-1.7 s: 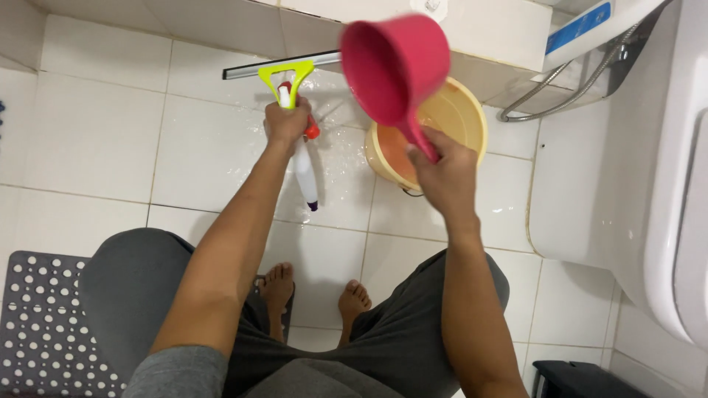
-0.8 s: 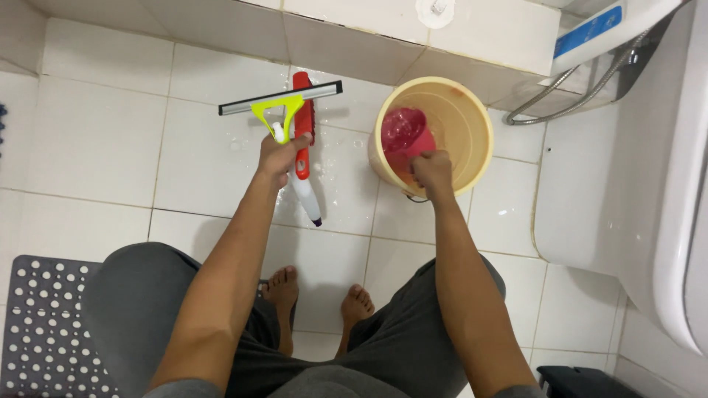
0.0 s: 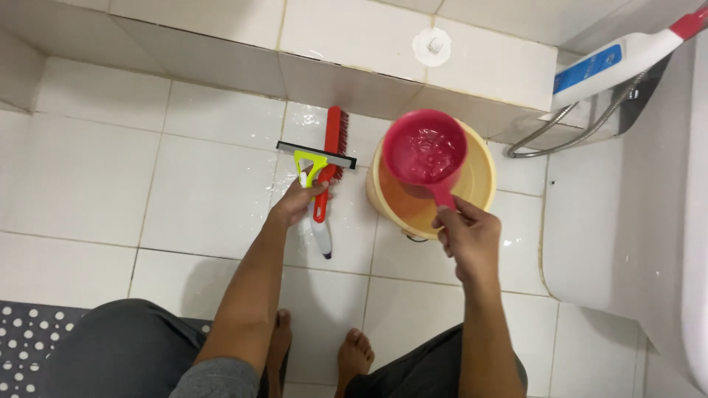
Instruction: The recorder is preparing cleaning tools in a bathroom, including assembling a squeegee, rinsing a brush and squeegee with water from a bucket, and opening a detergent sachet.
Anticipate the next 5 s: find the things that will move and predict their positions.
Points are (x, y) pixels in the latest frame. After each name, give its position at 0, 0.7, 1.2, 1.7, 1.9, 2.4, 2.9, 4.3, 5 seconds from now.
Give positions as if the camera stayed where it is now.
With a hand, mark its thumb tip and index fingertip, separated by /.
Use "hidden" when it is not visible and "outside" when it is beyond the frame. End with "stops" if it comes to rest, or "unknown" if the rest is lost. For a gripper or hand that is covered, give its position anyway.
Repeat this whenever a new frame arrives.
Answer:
lime green and white squeegee: (306, 179) (308, 169) (317, 185) (311, 178) (309, 158) (327, 151) (318, 158) (336, 49) (342, 35)
red scrub brush: (333, 155) (327, 154) (327, 154) (324, 157) (326, 161) (337, 159) (329, 166) (347, 54) (366, 54)
pink water dipper: (425, 153) (412, 144) (417, 149) (465, 148) (464, 154) (467, 155) (460, 151) (429, 136) (435, 137)
left hand: (327, 183)/(324, 168) (325, 168)/(305, 167) (326, 189)/(317, 188) (320, 179)/(314, 170) (322, 157)/(306, 150) (339, 179)/(315, 172) (323, 183)/(315, 182) (352, 83)/(340, 78) (350, 69)/(336, 64)
right hand: (445, 209)/(441, 200) (434, 211)/(434, 197) (442, 216)/(444, 203) (478, 214)/(478, 205) (482, 219)/(482, 210) (486, 218)/(488, 210) (478, 210)/(478, 203) (449, 195)/(447, 188) (454, 197)/(450, 190)

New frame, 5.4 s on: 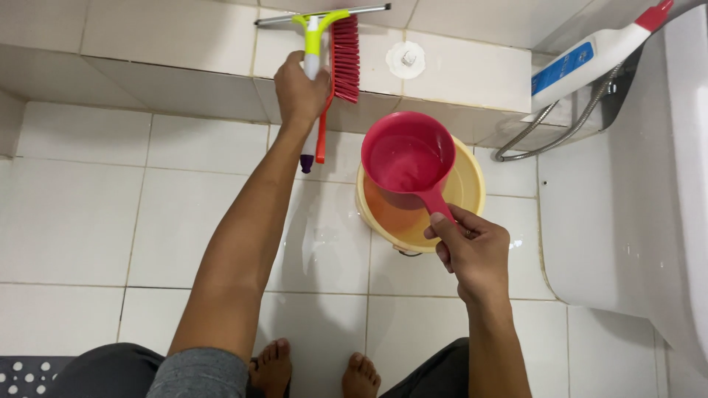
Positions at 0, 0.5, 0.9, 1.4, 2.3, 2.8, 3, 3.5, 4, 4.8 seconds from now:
lime green and white squeegee: (313, 44) (342, 36) (375, 51) (384, 68) (275, 80) (344, 100) (329, 88) (270, 47) (305, 35) (331, 45)
red scrub brush: (341, 73) (353, 49) (333, 73) stops
pink water dipper: (408, 156) (417, 161) (421, 164) (439, 168) (407, 155) (408, 125) (388, 96) (388, 113) (437, 133) (472, 156)
left hand: (329, 67)/(302, 58) (355, 64)/(338, 64) (383, 82)/(363, 72) (375, 80)/(368, 67) (288, 104)/(258, 67) (354, 118)/(332, 95) (342, 103)/(319, 81) (280, 53)/(267, 42) (310, 50)/(299, 43) (339, 61)/(321, 52)
right hand: (436, 215)/(433, 208) (444, 222)/(442, 212) (449, 223)/(445, 214) (461, 227)/(457, 218) (437, 214)/(434, 207) (407, 186)/(416, 176) (390, 163)/(399, 153) (429, 168)/(423, 165) (470, 188)/(464, 184) (500, 213)/(493, 208)

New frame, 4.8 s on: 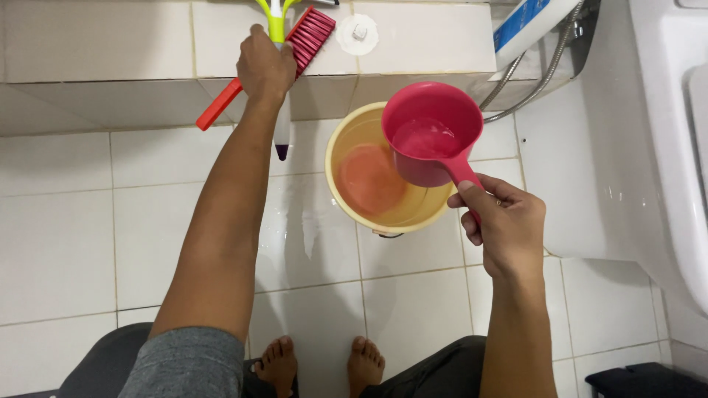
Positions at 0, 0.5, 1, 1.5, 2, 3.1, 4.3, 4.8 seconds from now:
lime green and white squeegee: (277, 31) (278, 52) (261, 115) (257, 104) (282, 121) (266, 152) (261, 201) (261, 201)
red scrub brush: (294, 51) (292, 56) (275, 95) (280, 100) (274, 135) (265, 141) (230, 193) (230, 193)
pink water dipper: (431, 129) (421, 129) (400, 126) (405, 130) (393, 134) (368, 147) (574, 226) (607, 139)
left hand: (288, 48)/(267, 41) (291, 70)/(273, 60) (275, 125)/(258, 108) (286, 117)/(254, 108) (296, 139)/(285, 129) (255, 161)/(248, 130) (476, 213)/(485, 221) (482, 135)/(484, 138)
right hand: (466, 184)/(461, 180) (458, 181)/(453, 175) (437, 174)/(433, 169) (439, 182)/(438, 174) (422, 184)/(423, 174) (410, 188)/(414, 182) (570, 274)/(580, 261) (550, 211)/(570, 192)

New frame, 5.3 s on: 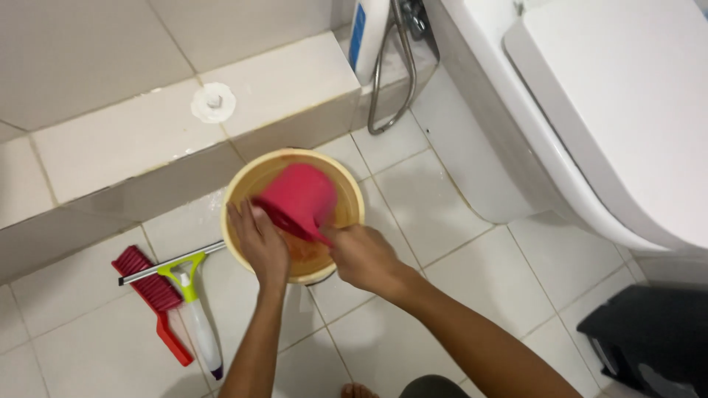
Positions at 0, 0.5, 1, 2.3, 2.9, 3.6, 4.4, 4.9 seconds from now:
pink water dipper: (297, 201) (289, 235) (361, 204) outside outside outside (274, 220) (307, 250)
yellow plastic bucket: (293, 216) (291, 223) (278, 226) (290, 223) (290, 223) (290, 223) (302, 242) (342, 249)
left hand: (257, 208)/(251, 196) (245, 225)/(255, 217) (281, 213)/(295, 210) (568, 13)/(584, 26) outside (465, 112)/(489, 109) (281, 277)/(291, 285) (281, 297)/(287, 286)
right hand: (334, 250)/(325, 234) (305, 261)/(302, 254) (431, 286)/(418, 251) outside outside outside (321, 241)/(316, 229) (350, 308)/(349, 306)

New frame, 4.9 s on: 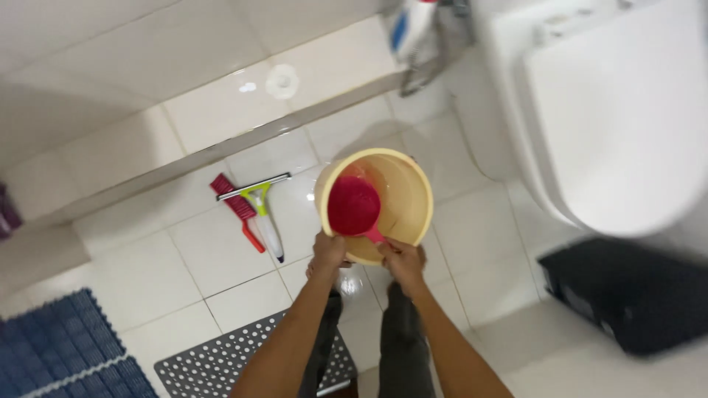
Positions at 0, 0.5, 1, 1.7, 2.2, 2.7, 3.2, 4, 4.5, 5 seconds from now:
pink water dipper: (353, 206) (522, 244) (576, 293) (391, 255) (279, 193) (208, 103) (119, 137) (197, 309) (202, 361) outside
yellow plastic bucket: (375, 206) (426, 249) (439, 274) (397, 262) (266, 225) (204, 217) (230, 265) (265, 365) outside outside
left hand: (338, 235)/(340, 227) (400, 290)/(395, 287) (414, 307)/(407, 304) (360, 308)/(359, 294) (260, 280)/(266, 268) (228, 256)/(239, 248) (263, 296)/(269, 285) (296, 388)/(301, 373) outside outside
right hand: (378, 244)/(377, 242) (552, 301)/(545, 300) (583, 363)/(564, 351) (403, 307)/(400, 294) (344, 247)/(340, 243) (244, 128)/(250, 123) (203, 136)/(213, 146) (238, 312)/(231, 304) (265, 372)/(252, 358) outside

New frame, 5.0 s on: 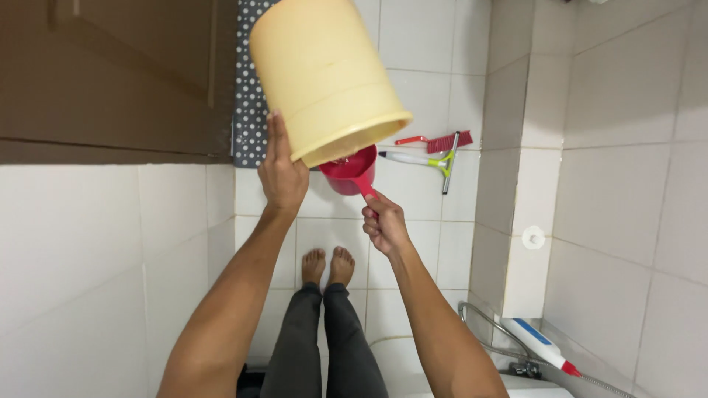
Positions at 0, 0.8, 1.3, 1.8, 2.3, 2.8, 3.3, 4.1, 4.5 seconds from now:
pink water dipper: (348, 168) (338, 183) (296, 146) (317, 48) (372, 171) (401, 78) (417, 84) (428, 200) (428, 200)
yellow plastic bucket: (326, 83) (254, 184) (247, 210) (258, 156) (284, 168) (315, 152) (344, 150) (428, 204) (450, 263)
left hand: (289, 148)/(270, 107) (264, 231)/(260, 225) (257, 248)/(261, 247) (266, 203)/(271, 199) (277, 210)/(253, 205) (305, 193)/(292, 187) (337, 192)/(332, 180) (388, 223)/(388, 208) (425, 264)/(422, 244)
right hand: (368, 197)/(363, 191) (339, 214)/(336, 210) (296, 176)/(298, 171) (310, 102)/(313, 84) (369, 190)/(370, 184) (387, 137)/(393, 115) (400, 158)/(413, 138) (434, 252)/(434, 262) (419, 296)/(424, 296)

